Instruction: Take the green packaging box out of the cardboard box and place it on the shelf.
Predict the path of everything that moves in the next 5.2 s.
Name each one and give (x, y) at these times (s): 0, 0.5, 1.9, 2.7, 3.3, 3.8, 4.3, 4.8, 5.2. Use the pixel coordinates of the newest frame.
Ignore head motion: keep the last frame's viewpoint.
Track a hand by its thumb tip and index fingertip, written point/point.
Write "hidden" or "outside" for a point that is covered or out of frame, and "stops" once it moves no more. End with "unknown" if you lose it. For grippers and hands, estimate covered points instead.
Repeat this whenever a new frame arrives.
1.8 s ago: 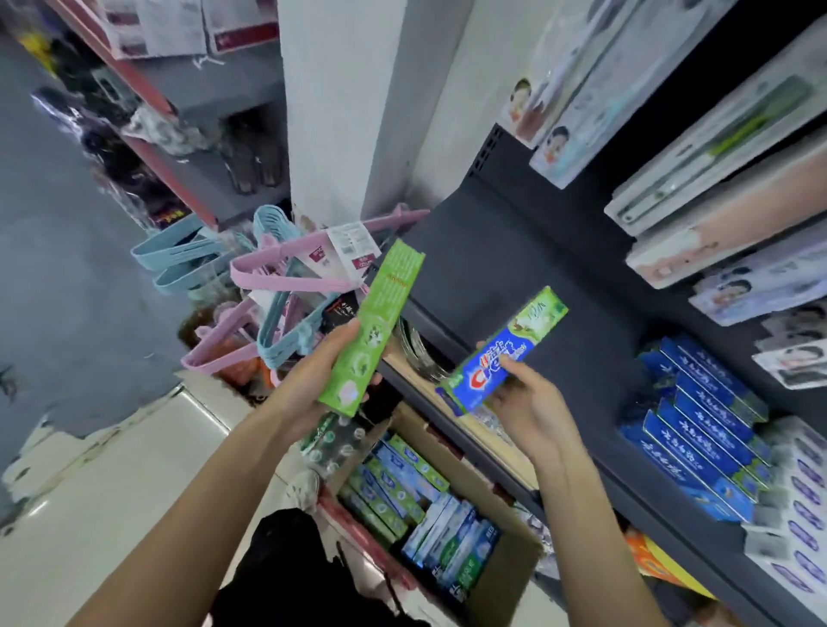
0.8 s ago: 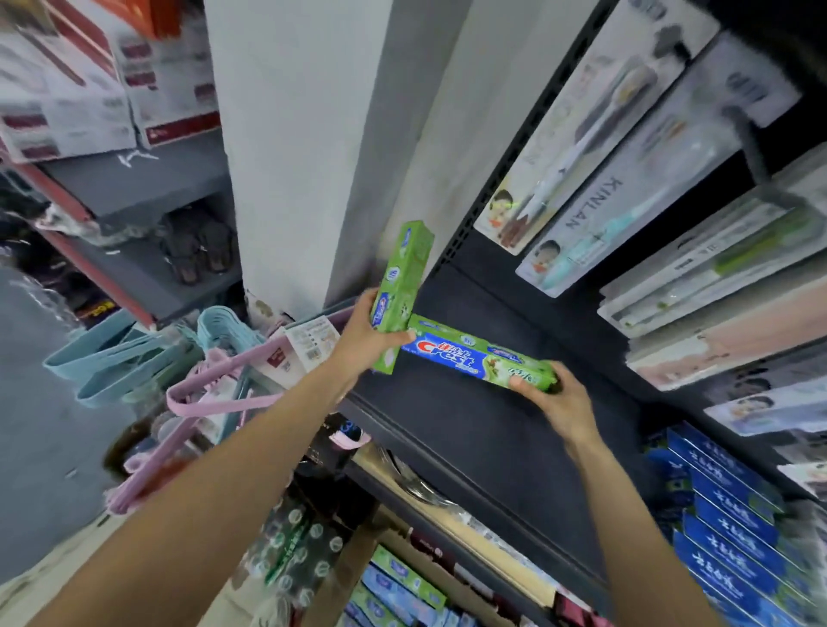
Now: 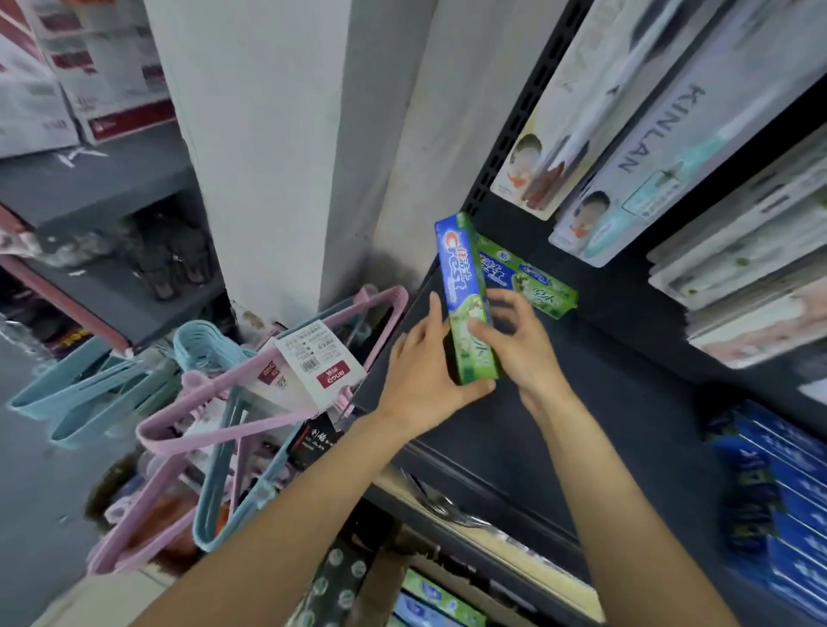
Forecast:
green Crest toothpaste box: (465, 300) (484, 276) hidden hidden (507, 283) stops
green Crest toothpaste box: (443, 599) (443, 599) (445, 600) outside outside outside outside (483, 318) (516, 303)
green Crest toothpaste box: hidden hidden outside outside outside outside (431, 601) (276, 433) (317, 383)
left hand: (495, 380)/(444, 291) (449, 366)/(424, 305) outside/(435, 625) outside outside outside outside/(484, 583) (278, 389)/(318, 423) (323, 350)/(353, 368)
right hand: (468, 322)/(481, 294) (535, 299)/(522, 284) outside/(482, 610) outside outside outside outside/(575, 615) (514, 351)/(528, 314) (458, 351)/(460, 321)

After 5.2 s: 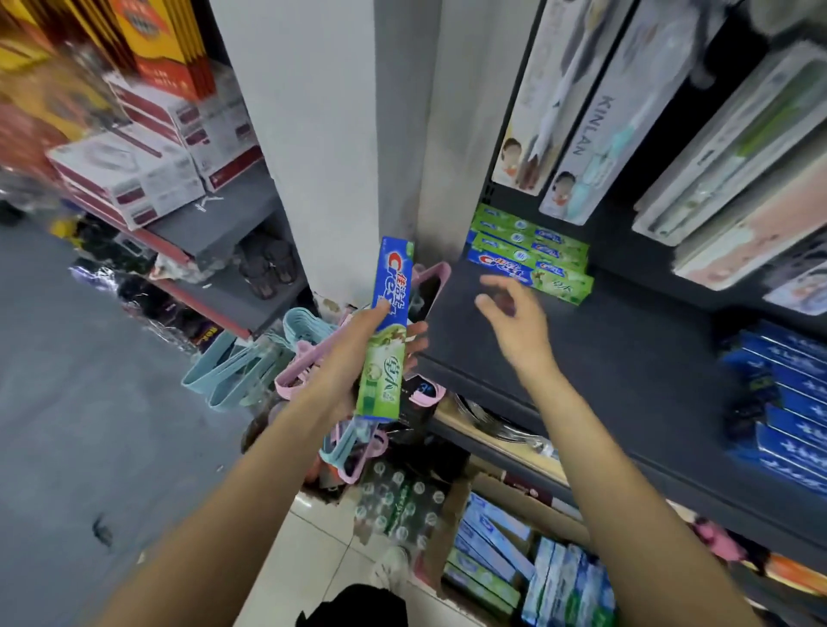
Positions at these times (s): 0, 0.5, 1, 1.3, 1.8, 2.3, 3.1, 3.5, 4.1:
green Crest toothpaste box: (386, 330) (496, 273) (515, 275) stops
green Crest toothpaste box: (485, 577) (485, 577) (485, 577) (485, 577) (485, 577) (489, 570) (577, 575) outside outside
green Crest toothpaste box: (478, 593) (478, 593) (478, 593) (478, 593) (478, 593) (486, 588) (600, 593) outside (569, 598)
left hand: (387, 305)/(408, 318) (458, 350)/(460, 330) (458, 381)/(459, 366) (506, 585)/(512, 582) (496, 579)/(504, 548) (468, 581)/(491, 551) (602, 604)/(576, 552) (604, 625)/(618, 611) outside/(541, 549)
right hand: (477, 299)/(477, 279) (529, 305)/(528, 276) (536, 425)/(520, 402) outside (545, 596)/(540, 586) (511, 578)/(518, 578) (563, 626)/(596, 596) outside outside

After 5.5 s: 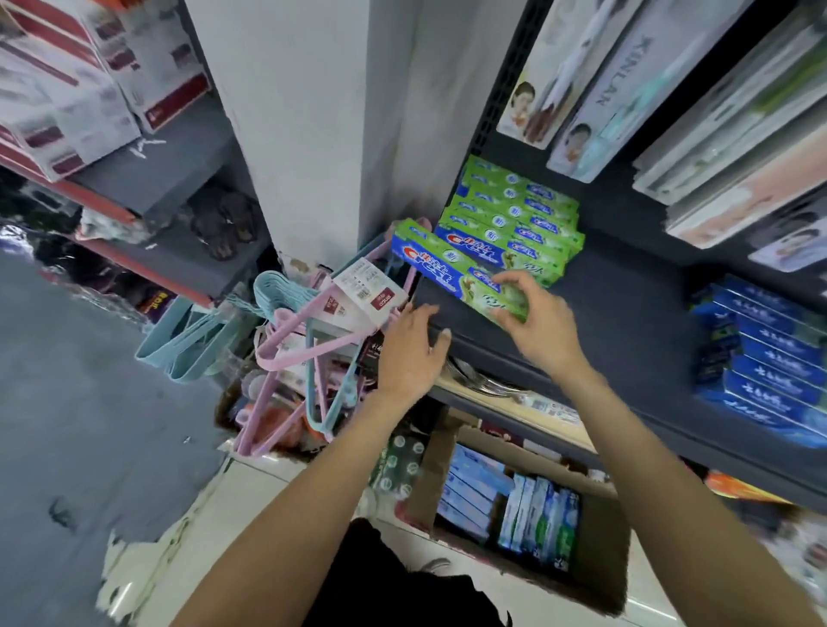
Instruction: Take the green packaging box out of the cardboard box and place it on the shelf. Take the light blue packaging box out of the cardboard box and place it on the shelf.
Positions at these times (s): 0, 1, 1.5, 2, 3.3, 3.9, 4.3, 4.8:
green Crest toothpaste box: (459, 270) (492, 264) stops
blue and green Darlie toothpaste box: (543, 514) (543, 514) (543, 514) (539, 520) (711, 625) (727, 572) (677, 495) (689, 472)
light blue Crest toothpaste box: (482, 473) (482, 473) (482, 473) (477, 471) (655, 550) (608, 490) (561, 411) (561, 416)
left hand: (446, 326)/(437, 304) (523, 545)/(530, 518) (496, 491)/(503, 464) (475, 476)/(485, 457) (661, 572)/(636, 539) (622, 498)/(589, 465) (582, 418)/(547, 393) (574, 410)/(552, 401)
right hand: (492, 311)/(493, 281) (629, 603)/(617, 583) (547, 536)/(558, 518) (531, 510)/(544, 505) (730, 616)/(692, 595) (719, 566)/(749, 550) (674, 496)/(688, 474) (708, 463)/(663, 460)

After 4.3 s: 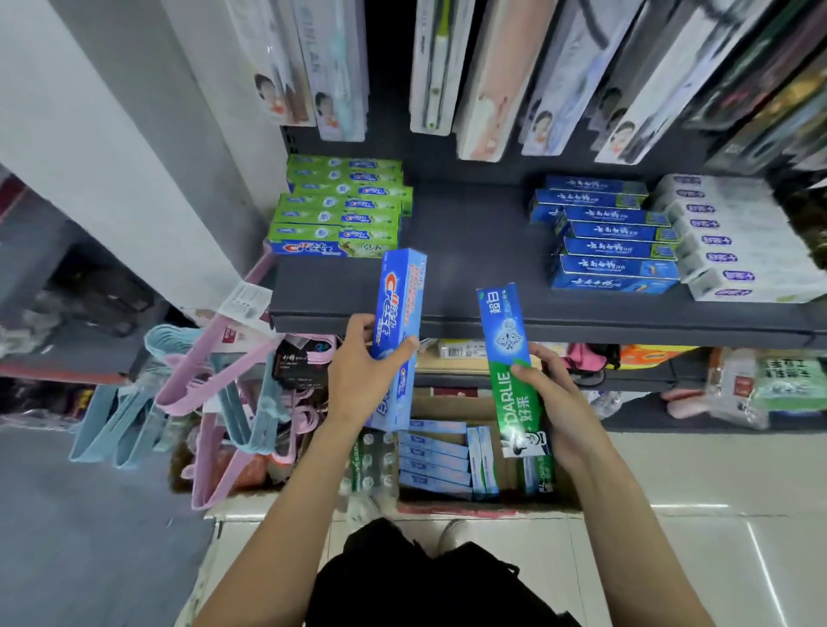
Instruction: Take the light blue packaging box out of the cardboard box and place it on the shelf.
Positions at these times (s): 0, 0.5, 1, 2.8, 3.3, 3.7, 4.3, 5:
blue and green Darlie toothpaste box: (512, 370) (520, 348) (475, 215) (476, 189) (475, 201) (470, 195) (471, 184) (471, 184)
light blue Crest toothpaste box: (395, 339) (403, 344) (387, 340) (390, 337) (391, 330) (403, 330) (367, 300) (330, 155)
left hand: (414, 338)/(385, 330) (412, 334)/(395, 335) (392, 326)/(376, 332) (388, 328)/(383, 326) (392, 322)/(385, 320) (403, 320)/(396, 318) (388, 281)/(350, 299) (305, 256)/(304, 226)
right hand: (508, 371)/(515, 349) (521, 332)/(505, 347) (489, 223)/(481, 196) (485, 211)/(477, 215) (481, 219)/(482, 200) (478, 211)/(480, 177) (395, 293)/(388, 278) (387, 174)/(359, 155)

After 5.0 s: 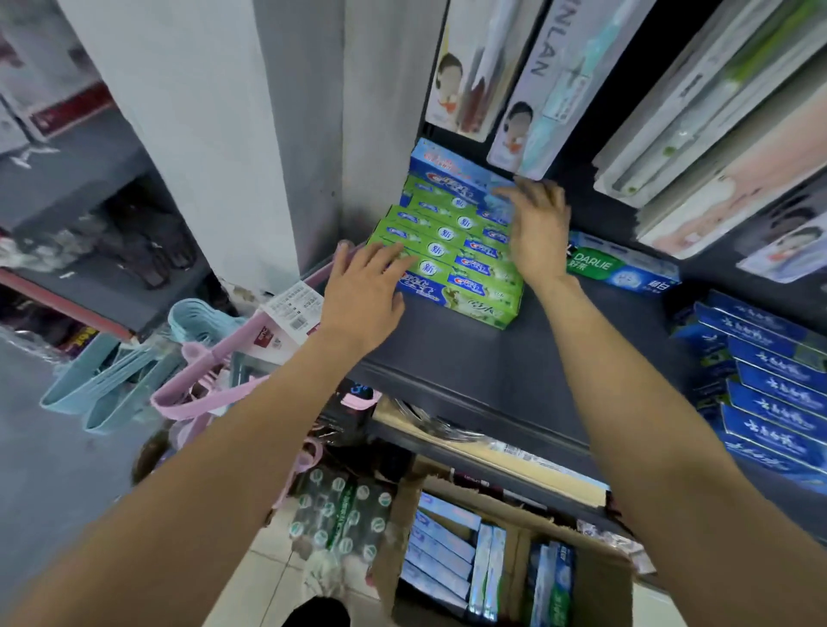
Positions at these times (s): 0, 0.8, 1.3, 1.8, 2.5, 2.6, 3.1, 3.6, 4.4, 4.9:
light blue Crest toothpaste box: (450, 511) (450, 511) (445, 508) (448, 503) outside outside outside (415, 433) (293, 322) (406, 272)
light blue Crest toothpaste box: (443, 534) (443, 534) (443, 534) (452, 537) outside outside outside (634, 561) (473, 194) (481, 181)
left hand: (396, 288)/(408, 251) (468, 614)/(477, 591) (434, 522)/(450, 498) (438, 502)/(442, 491) outside outside outside (404, 448)/(437, 446) (289, 311)/(299, 311) (403, 311)/(402, 298)
right hand: (526, 222)/(500, 190) outside/(539, 621) (466, 556)/(470, 528) (460, 548)/(470, 528) outside outside outside (602, 497)/(573, 482) (472, 238)/(474, 203) (445, 325)/(444, 274)

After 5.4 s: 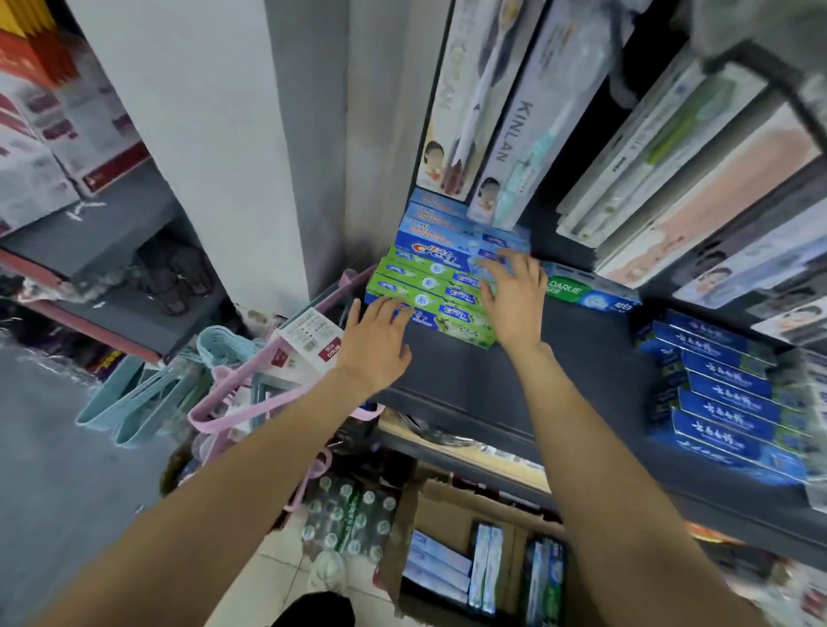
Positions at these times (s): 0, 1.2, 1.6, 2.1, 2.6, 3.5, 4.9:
light blue Crest toothpaste box: (441, 552) (441, 552) (443, 541) (441, 537) (521, 610) outside (442, 267)
light blue Crest toothpaste box: (438, 568) (438, 568) (440, 555) (440, 551) (540, 617) (363, 572) (428, 282)
left hand: (409, 340)/(411, 300) (432, 547)/(440, 522) (429, 555)/(448, 526) (432, 562)/(454, 518) (543, 617)/(516, 566) (386, 567)/(369, 549) (415, 319)/(409, 294)
right hand: (487, 284)/(482, 264) (468, 578)/(466, 545) (470, 553)/(470, 532) (488, 560)/(487, 549) outside/(552, 573) outside/(560, 603) (472, 313)/(471, 283)

